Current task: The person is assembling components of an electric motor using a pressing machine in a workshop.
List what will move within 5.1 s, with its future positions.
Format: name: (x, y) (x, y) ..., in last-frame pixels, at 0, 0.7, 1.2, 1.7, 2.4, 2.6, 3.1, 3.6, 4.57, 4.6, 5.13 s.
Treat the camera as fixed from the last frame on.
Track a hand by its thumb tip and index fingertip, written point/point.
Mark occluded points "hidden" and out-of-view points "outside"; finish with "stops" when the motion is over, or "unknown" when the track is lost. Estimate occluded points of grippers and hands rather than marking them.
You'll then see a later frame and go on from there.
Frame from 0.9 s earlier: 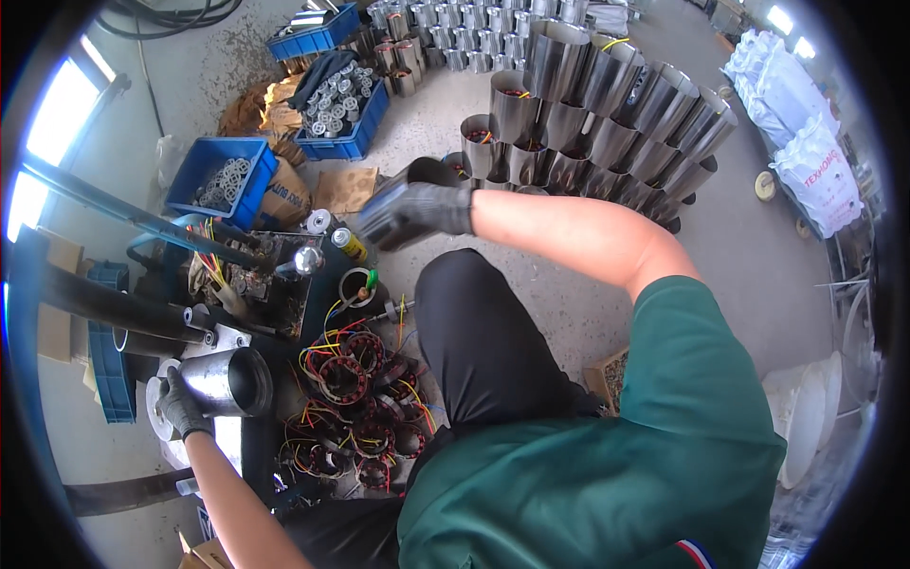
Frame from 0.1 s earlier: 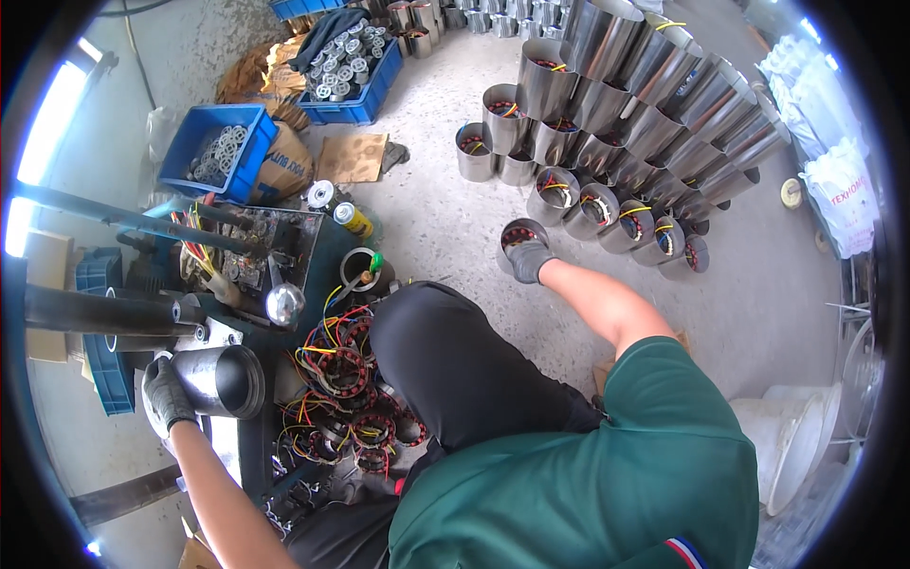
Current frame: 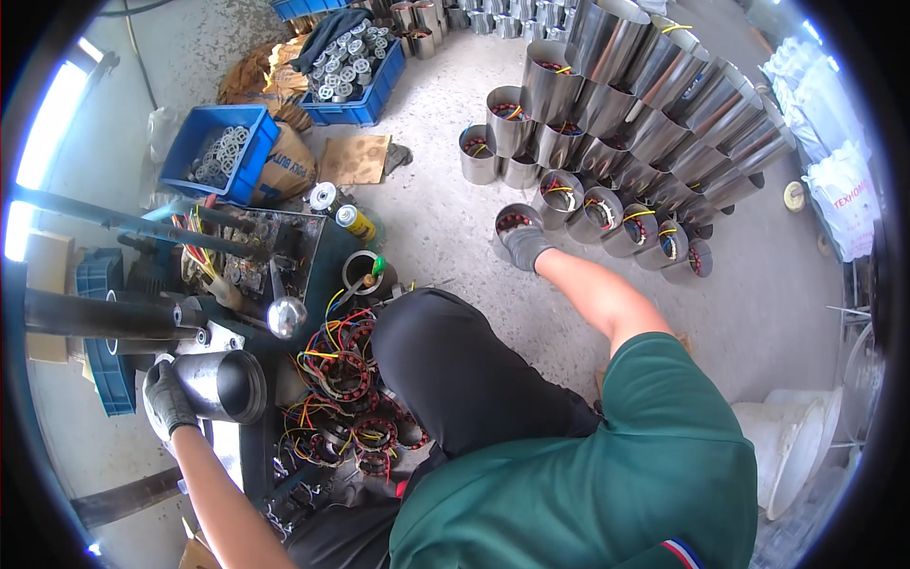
shiny steel motor housing with stator: (518, 228) (515, 188) (469, 170) stops
dark steel cylindrical sleeve: (219, 385) (225, 387) (243, 357) (227, 349) (135, 364) (130, 378) (156, 420) (146, 418) (128, 415) stops
stator ring with red windings and colored wires: hidden hidden hidden hidden hidden hidden hidden hidden (326, 462) (317, 467) (242, 437)
left hand: (162, 361)/(165, 361) (165, 368)/(165, 367) (172, 379)/(170, 377) (208, 396)/(222, 384) (153, 411)/(150, 382) (151, 415)/(153, 401) outside unknown
right hand: (508, 243)/(505, 235) (495, 210)/(494, 205) (280, 422)/(271, 393) (216, 416)/(210, 387) (146, 429)/(138, 403) (134, 429)/(125, 399) (112, 447)/(101, 437) (369, 434)/(368, 419) (318, 460)/(333, 444) (305, 461)/(321, 445) (205, 399)/(228, 403)

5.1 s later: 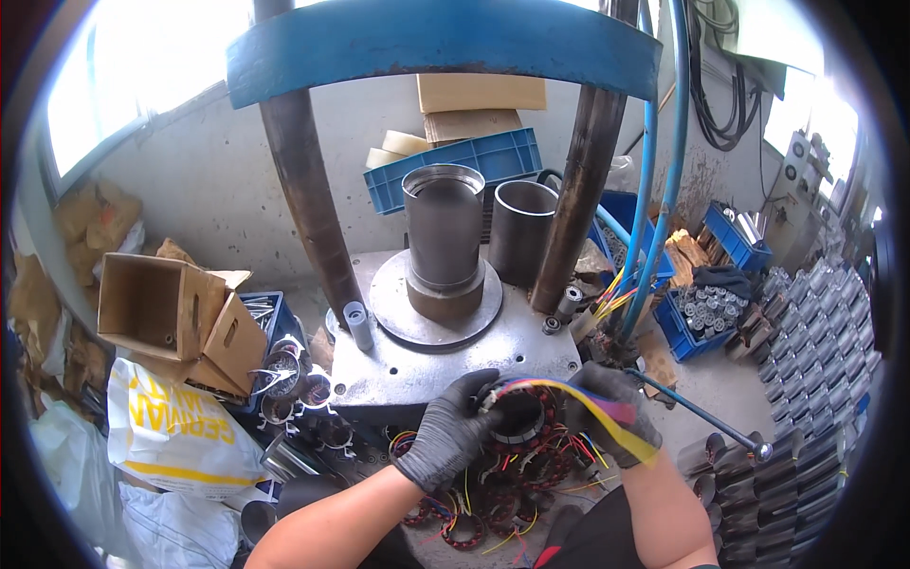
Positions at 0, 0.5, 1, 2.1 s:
stator ring with red windings and colored wires: (515, 413) (526, 387) (553, 385) (569, 395)
left hand: (500, 412)/(492, 374) (507, 403)/(489, 355) (497, 425)/(540, 376) (510, 401)/(518, 402)
right hand: (580, 374)/(570, 396) (553, 427)/(556, 366) (569, 406)/(563, 366) (554, 420)/(558, 367)

